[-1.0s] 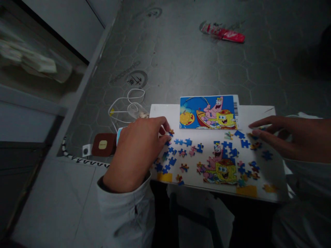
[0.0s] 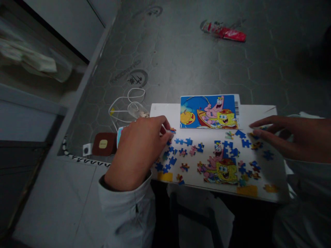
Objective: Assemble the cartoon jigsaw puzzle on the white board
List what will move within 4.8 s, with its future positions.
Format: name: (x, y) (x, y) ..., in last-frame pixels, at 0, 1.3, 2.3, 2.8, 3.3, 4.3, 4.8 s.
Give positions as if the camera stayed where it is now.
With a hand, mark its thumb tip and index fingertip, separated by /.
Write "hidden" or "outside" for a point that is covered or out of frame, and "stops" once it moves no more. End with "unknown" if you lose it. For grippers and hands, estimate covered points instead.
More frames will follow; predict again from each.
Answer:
yellow and blue puzzle piece: (254, 136) (254, 136) (254, 136) (254, 136) (254, 137) (213, 136) (211, 140)
left hand: (167, 134)/(168, 132) (165, 134)/(168, 132) (168, 133)/(165, 136) (167, 131)/(165, 135) (166, 128)/(166, 131) (196, 139)/(200, 130) (196, 143)/(198, 137)
right hand: (251, 133)/(254, 128) (255, 137)/(256, 134) (262, 138)/(267, 131) (258, 136)/(255, 131) (253, 139)/(260, 137) (221, 134)/(213, 141) (221, 137)/(215, 147)

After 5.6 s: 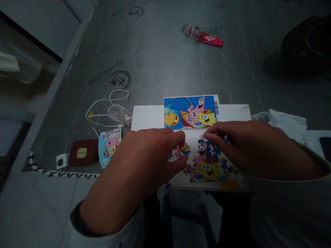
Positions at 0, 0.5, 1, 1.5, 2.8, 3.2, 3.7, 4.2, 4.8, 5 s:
left hand: (177, 151)/(175, 150) (171, 147)/(171, 149) (169, 150)/(172, 148) (167, 152)/(168, 155) (174, 138)/(175, 139) stops
right hand: (207, 134)/(205, 137) (209, 132)/(209, 135) (208, 133)/(208, 135) (209, 133)/(208, 136) (214, 136)/(212, 130) (213, 136)/(212, 132) (219, 134)/(220, 133) (234, 133)/(239, 134) (234, 137)/(247, 138) (223, 143)/(239, 148)

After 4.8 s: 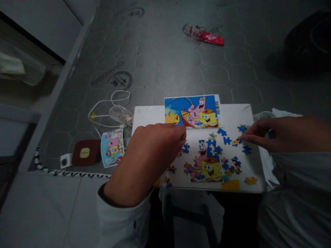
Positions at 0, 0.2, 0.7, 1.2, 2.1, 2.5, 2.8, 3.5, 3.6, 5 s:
blue puzzle piece with orange patch: (236, 142) (236, 141) (235, 140) (233, 139) hidden hidden hidden hidden hidden (198, 148)
left hand: (176, 138)/(177, 140) (176, 139)/(177, 141) (176, 139)/(177, 140) (177, 139)/(177, 140) (179, 138)/(177, 140) (179, 139)/(178, 141) (179, 138)/(178, 140) (181, 147)/(186, 148) (179, 146)/(186, 148) (187, 147)/(187, 149)
right hand: (235, 137)/(249, 138) (224, 143)/(241, 147) (223, 147)/(234, 149) (219, 145)/(229, 146) (218, 151)/(222, 151) (219, 151)/(222, 151) (218, 147)/(221, 145) (202, 145)/(205, 148) stops

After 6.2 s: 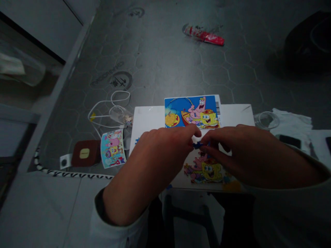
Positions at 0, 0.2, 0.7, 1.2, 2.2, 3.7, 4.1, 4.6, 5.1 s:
left hand: (185, 142)/(193, 137) (185, 139)/(197, 132) (184, 138)/(197, 135) (187, 140)/(189, 143) (186, 147)/(193, 150) (180, 153)/(177, 162) (181, 153)/(175, 161) (183, 149)/(177, 155) (179, 145)/(179, 151)
right hand: (203, 146)/(205, 151) (203, 146)/(206, 150) (205, 139)/(203, 144) (205, 144)/(202, 147) (212, 150)/(205, 152) (203, 151)/(207, 153) (204, 151)/(208, 154) (205, 151)/(207, 153) (204, 150)/(202, 151)

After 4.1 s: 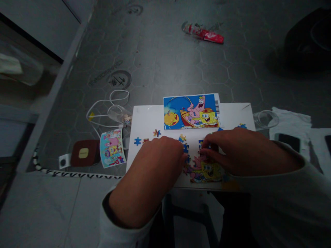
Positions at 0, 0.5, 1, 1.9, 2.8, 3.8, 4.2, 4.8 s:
dark blue puzzle piece: (186, 147) (187, 147) (191, 148) (196, 151) (188, 158) (186, 151) (186, 148) (186, 148)
left hand: (180, 152)/(174, 161) (182, 149)/(176, 154) (178, 144)/(179, 150) (182, 146)/(185, 147) (178, 150)/(178, 156) (182, 147)/(180, 154) (179, 153)/(175, 159) (155, 130)/(152, 136)
right hand: (203, 151)/(207, 153) (204, 150)/(207, 152) (203, 149)/(201, 150) (207, 150)/(204, 153) (205, 153)/(206, 154) (205, 156)/(210, 158) (202, 157)/(210, 158) (206, 155)/(213, 157)

